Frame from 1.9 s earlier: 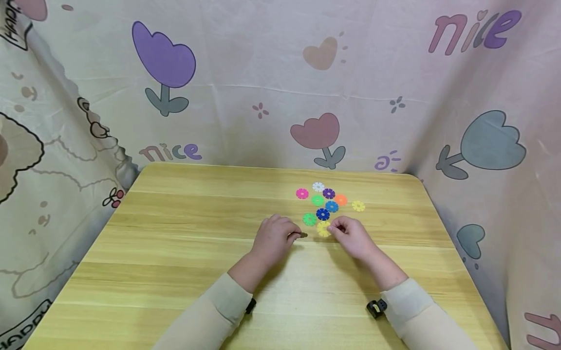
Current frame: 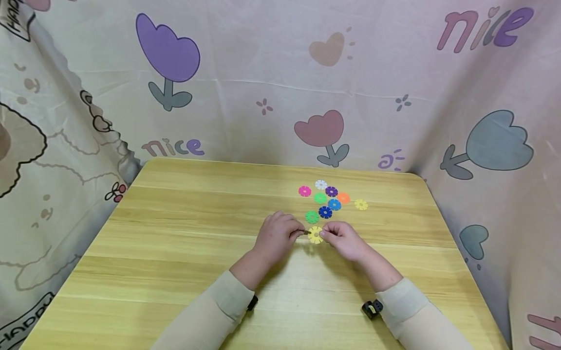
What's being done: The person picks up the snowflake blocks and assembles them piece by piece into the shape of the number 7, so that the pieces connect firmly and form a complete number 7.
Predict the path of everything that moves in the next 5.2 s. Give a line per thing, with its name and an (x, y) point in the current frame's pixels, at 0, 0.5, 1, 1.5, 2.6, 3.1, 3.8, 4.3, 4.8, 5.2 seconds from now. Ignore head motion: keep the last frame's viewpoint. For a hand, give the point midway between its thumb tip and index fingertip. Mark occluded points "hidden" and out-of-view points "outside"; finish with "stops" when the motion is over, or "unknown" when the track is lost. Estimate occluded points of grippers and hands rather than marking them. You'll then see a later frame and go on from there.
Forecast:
chain of pink, blue and dark snowflake blocks: (304, 232) (306, 232) (306, 232) (307, 232) (291, 264) (291, 263) stops
yellow snowflake block: (316, 234) (315, 234) (316, 234) (314, 233) (302, 239) (300, 237) (297, 234) stops
right hand: (319, 240) (320, 239) (318, 239) (316, 238) (306, 246) (304, 241) (310, 219) stops

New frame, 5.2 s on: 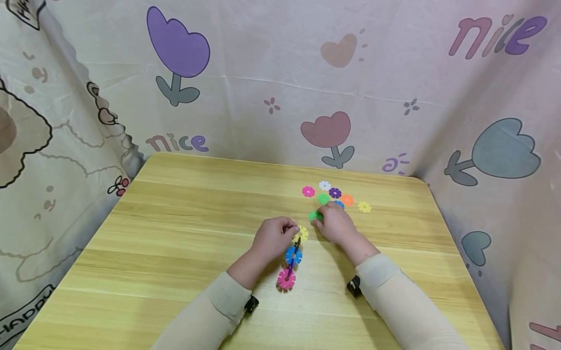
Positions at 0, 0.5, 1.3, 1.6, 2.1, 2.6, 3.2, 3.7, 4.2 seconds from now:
green snowflake block: (315, 217) (314, 217) (314, 224) (313, 227) stops
right hand: (310, 219) (310, 218) (311, 222) (313, 227) (313, 231) (311, 233) stops

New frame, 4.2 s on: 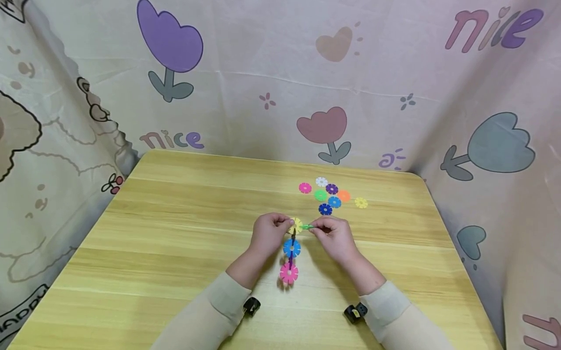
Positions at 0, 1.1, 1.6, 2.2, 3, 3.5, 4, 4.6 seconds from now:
left hand: (287, 223) (296, 226) (299, 232) (295, 231) stops
right hand: (305, 229) (306, 232) (303, 233) (317, 230) (344, 210) (356, 203) stops

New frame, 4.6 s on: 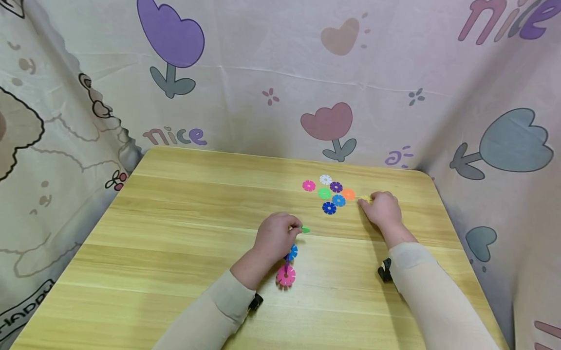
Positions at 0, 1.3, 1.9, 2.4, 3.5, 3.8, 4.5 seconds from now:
yellow snowflake block: (365, 199) (359, 206) (345, 212) (336, 216) (315, 224) stops
right hand: (364, 199) (360, 203) (346, 212) (337, 215) (314, 222) stops

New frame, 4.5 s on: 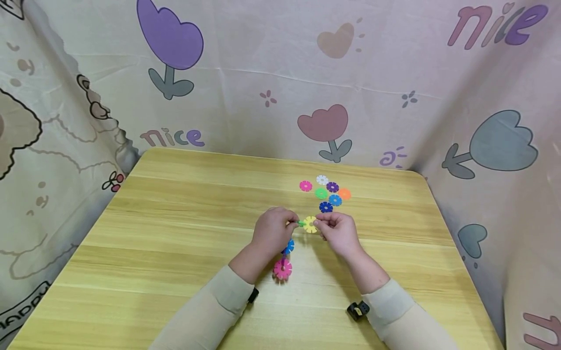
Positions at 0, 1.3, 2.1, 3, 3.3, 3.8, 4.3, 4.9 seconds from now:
right hand: (310, 222) (309, 224) (309, 223) (323, 211) stops

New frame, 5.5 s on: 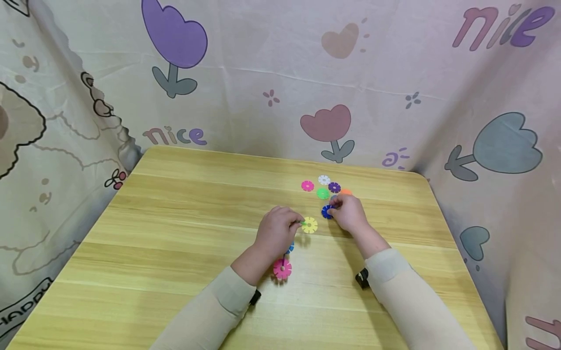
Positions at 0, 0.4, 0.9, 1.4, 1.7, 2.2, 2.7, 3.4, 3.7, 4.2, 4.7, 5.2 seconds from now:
chain of pink, blue and dark snowflake blocks: (285, 258) (286, 257) (287, 256) (287, 256) (286, 256) (288, 257) (286, 257) (288, 258) (287, 258) (287, 260) (279, 268) (276, 271)
dark blue snowflake block: (327, 212) (329, 214) (324, 219) (323, 222) (323, 222) (321, 223) (321, 225) (322, 227) (320, 227) (319, 226) (315, 225) (315, 225)
right hand: (325, 209) (326, 212) (324, 218) (323, 222) (324, 222) (321, 224) (321, 226) (322, 227) (320, 228) (319, 229) (315, 228) (311, 229)

